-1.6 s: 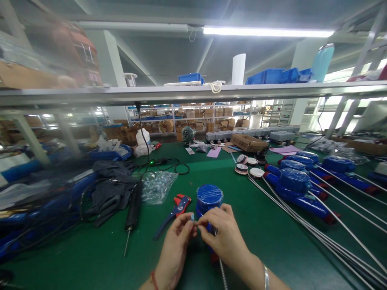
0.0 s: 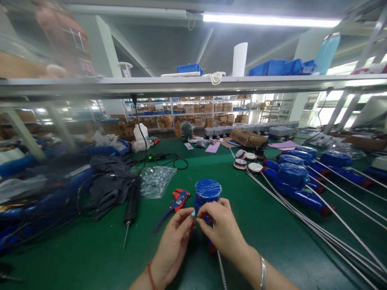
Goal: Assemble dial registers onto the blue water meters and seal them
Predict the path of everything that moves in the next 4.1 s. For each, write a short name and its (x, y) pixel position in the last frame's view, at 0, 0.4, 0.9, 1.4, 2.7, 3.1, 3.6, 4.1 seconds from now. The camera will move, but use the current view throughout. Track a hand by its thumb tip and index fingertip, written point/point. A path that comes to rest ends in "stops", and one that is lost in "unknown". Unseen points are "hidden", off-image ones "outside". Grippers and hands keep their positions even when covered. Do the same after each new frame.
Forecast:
small pale blue seal: (194, 214) (193, 215) (196, 215) (190, 211) (198, 221) (197, 221) hidden hidden
left hand: (192, 216)/(193, 210) (191, 215)/(191, 211) (197, 219)/(195, 214) (191, 214)/(187, 215) (199, 222)/(197, 226) (198, 225)/(199, 216) (201, 224)/(206, 227) (201, 223)/(205, 219)

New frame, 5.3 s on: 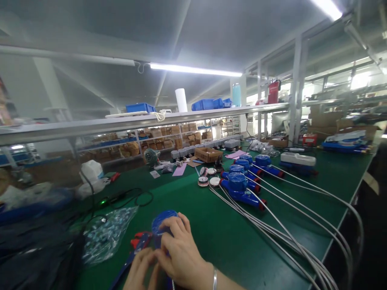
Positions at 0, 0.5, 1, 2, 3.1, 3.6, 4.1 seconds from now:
blue water meter with blue lid and cable: (163, 226) (163, 226) (163, 226) (163, 226) (163, 226) (163, 226) (163, 246)
right hand: (155, 255)/(161, 250) (155, 254)/(159, 246) (155, 257)/(155, 248) (159, 258)/(156, 252) (164, 250)/(161, 250) (177, 220)/(175, 216) (172, 270)/(185, 254)

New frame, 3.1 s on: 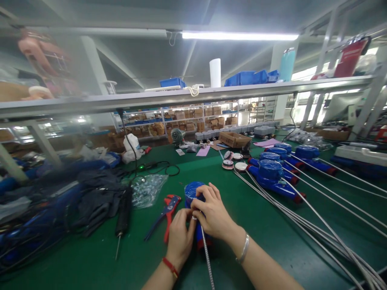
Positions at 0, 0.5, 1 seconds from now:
blue water meter with blue lid and cable: (195, 201) (195, 201) (192, 209)
left hand: (194, 215)/(196, 215) (177, 224)/(189, 219) (173, 220)/(180, 211)
right hand: (196, 211)/(193, 211) (207, 190)/(204, 187) (202, 228)/(211, 220)

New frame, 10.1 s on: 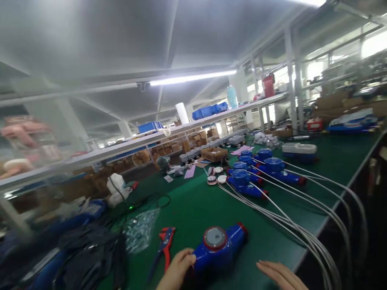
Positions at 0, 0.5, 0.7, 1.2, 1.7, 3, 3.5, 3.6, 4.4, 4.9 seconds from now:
blue water meter body with red ring: (218, 246) (224, 253) (209, 247) (195, 237) (195, 237) (194, 239) (194, 239) (194, 239) (201, 250) (201, 252)
white dial register with metal cable: (212, 180) (212, 180) (212, 180) (212, 180) (212, 180) (238, 254) (243, 263) (243, 264) (188, 232) (187, 232)
left hand: (193, 244)/(193, 242) (224, 251)/(216, 232) (205, 245)/(202, 227) (194, 240)/(195, 229) (195, 239)/(193, 228) outside/(233, 260) (234, 256)/(229, 253) (230, 257)/(229, 255) (196, 226)/(188, 218) (196, 224)/(187, 219)

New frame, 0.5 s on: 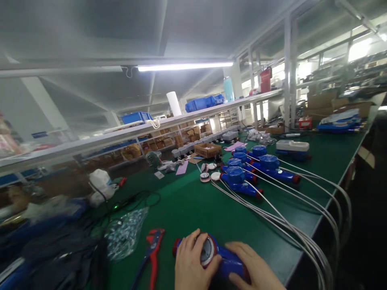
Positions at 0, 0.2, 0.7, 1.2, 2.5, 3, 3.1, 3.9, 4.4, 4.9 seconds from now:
blue water meter body with red ring: (216, 258) (200, 251) (186, 240) (185, 240) (185, 242) (185, 242) (185, 242) (191, 255) stops
white dial register with metal cable: (205, 177) (205, 177) (205, 177) (205, 177) (231, 255) (235, 263) (236, 266) (178, 234) (178, 235) (181, 231)
left hand: (217, 257)/(209, 235) (197, 250)/(194, 230) (185, 244)/(186, 231) (185, 243)/(184, 231) outside/(227, 269) (228, 261)/(222, 258) (223, 264)/(223, 261) (187, 230)/(179, 221) (188, 227)/(178, 221) (188, 222)/(183, 216)
right hand: (233, 278)/(225, 245) (211, 284)/(206, 254) (210, 202)/(211, 197) (218, 196)/(219, 198) unknown

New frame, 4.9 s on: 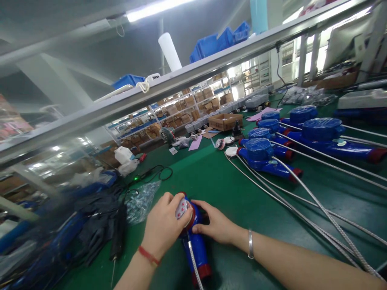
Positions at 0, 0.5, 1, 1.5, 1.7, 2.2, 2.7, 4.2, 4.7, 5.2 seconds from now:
blue water meter body with red ring: (194, 236) (192, 238) (190, 235) (190, 236) (189, 232) (189, 232) (191, 234) (195, 251) (194, 247) (193, 244)
left hand: (187, 205)/(183, 196) (192, 207)/(188, 198) (199, 185)/(190, 176) (197, 184)/(190, 173) (150, 191)/(159, 181) (174, 230)/(170, 212) (177, 249)/(170, 211) unknown
right hand: (191, 233)/(191, 201) (192, 231)/(191, 201) (191, 233)/(190, 202) (191, 234)/(188, 203) (192, 233)/(192, 201) (197, 251)/(189, 202) (205, 242)/(190, 205) (201, 246)/(202, 232) unknown

